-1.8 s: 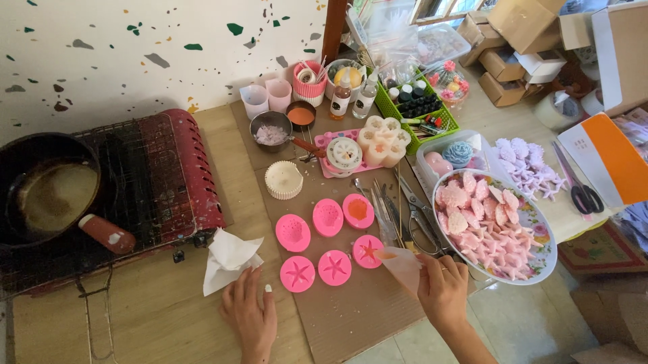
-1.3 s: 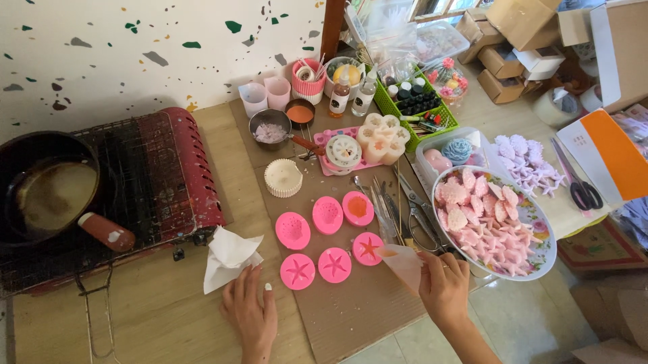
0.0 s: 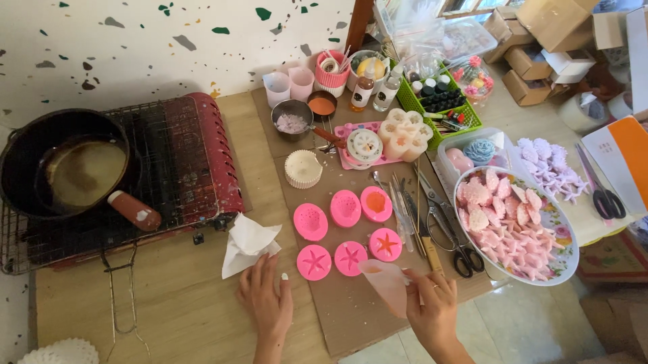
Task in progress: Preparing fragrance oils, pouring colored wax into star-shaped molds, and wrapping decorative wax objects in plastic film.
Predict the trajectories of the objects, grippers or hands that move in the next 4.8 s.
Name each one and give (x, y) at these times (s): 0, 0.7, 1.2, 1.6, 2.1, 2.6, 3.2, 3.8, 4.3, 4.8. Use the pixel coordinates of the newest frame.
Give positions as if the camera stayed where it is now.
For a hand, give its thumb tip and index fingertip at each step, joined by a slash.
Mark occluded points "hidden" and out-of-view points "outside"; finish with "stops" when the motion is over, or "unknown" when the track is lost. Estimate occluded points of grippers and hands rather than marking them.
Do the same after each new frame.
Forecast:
translucent plastic pouring cup: (388, 284) (384, 283) (385, 284) (387, 285) (351, 295) (347, 294) (354, 291) (365, 250) (350, 243) (350, 243)
left hand: (285, 280)/(275, 256) (292, 289)/(296, 268) (296, 293)/(299, 267) (297, 292)/(299, 266) (295, 294)/(291, 265) (293, 295)/(288, 269) (291, 294)/(287, 268) (290, 289)/(277, 258) stops
right hand: (413, 282)/(407, 272) (407, 280)/(399, 269) (409, 282)/(404, 270) (414, 283)/(412, 275) (376, 293)/(370, 279) (369, 289)/(362, 277) (380, 293)/(376, 281) (396, 244)/(392, 234) (371, 232)/(362, 223) (368, 230)/(361, 223)

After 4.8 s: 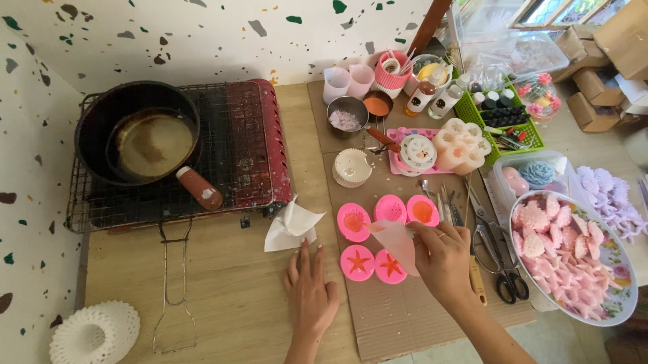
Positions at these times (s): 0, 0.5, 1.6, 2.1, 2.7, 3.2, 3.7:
translucent plastic pouring cup: (397, 244) (397, 243) (435, 232) (438, 233) (438, 231) (442, 227) (435, 200)
right hand: (417, 234)/(411, 225) (418, 234)/(411, 225) (455, 230)/(448, 220) (452, 228)/(446, 221) (450, 228)/(444, 220) (459, 229)/(457, 219) (457, 206)/(459, 199)

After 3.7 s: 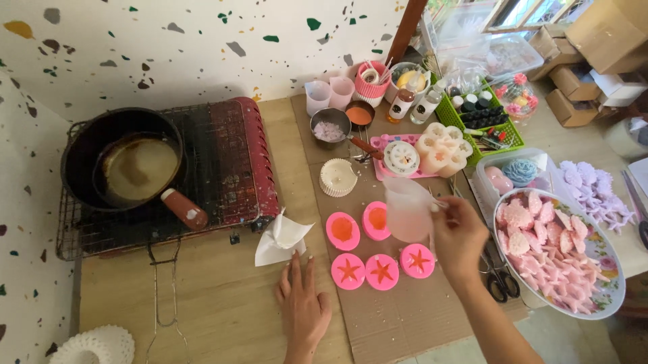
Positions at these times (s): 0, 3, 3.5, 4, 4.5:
translucent plastic pouring cup: (408, 209) (379, 159) stops
black-handled scissors with pink strip: (642, 219) (642, 219) (642, 219) (642, 219) (628, 229)

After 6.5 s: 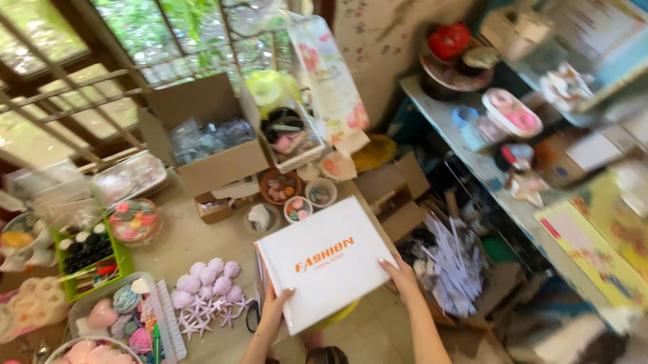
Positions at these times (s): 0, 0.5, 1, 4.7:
white and orange FASHION shoebox: (326, 263) (353, 328) outside hidden
black-handled scissors with pink strip: (254, 303) (254, 303) (254, 303) (308, 333)
left hand: (291, 291)/(282, 276) (290, 317)/(293, 298) outside/(339, 339) unknown
right hand: (381, 262)/(382, 254) outside outside (301, 352)/(316, 326)

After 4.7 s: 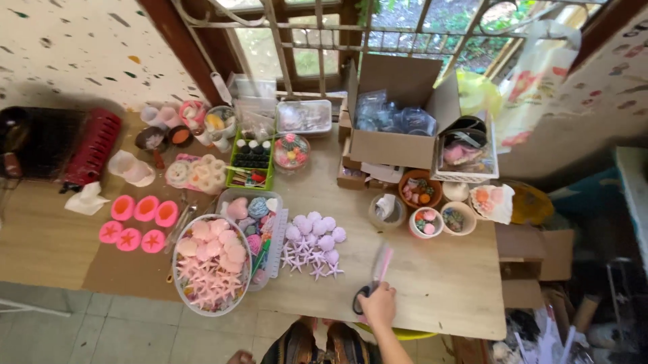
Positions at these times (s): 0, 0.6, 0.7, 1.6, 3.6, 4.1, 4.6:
black-handled scissors with pink strip: (373, 285) (456, 278) (456, 273) (454, 289) stops
right hand: (359, 295)/(381, 286) (444, 290)/(467, 286) (432, 289)/(453, 279) (342, 269)/(353, 258) unknown

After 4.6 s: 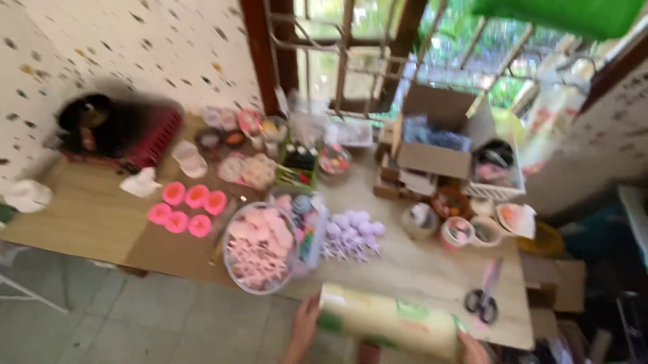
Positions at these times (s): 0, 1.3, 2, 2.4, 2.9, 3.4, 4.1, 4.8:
roll of plastic wrap: (390, 323) (398, 308) (397, 312) (466, 273) (384, 328) (401, 318) (403, 305) (395, 299)
left hand: (318, 305)/(321, 296) (337, 295)/(331, 286) (337, 299)/(337, 291) (375, 280)/(381, 277) (333, 309)/(358, 312) (333, 309)/(359, 309) (335, 300)/(354, 298) (362, 280)/(365, 277)
right hand: (461, 342)/(457, 344) (436, 301)/(438, 299) (472, 310)/(460, 324) (427, 252)/(442, 256) (331, 311)/(338, 305) (326, 295)/(331, 293) (357, 302)/(358, 290) (376, 280)/(376, 273)

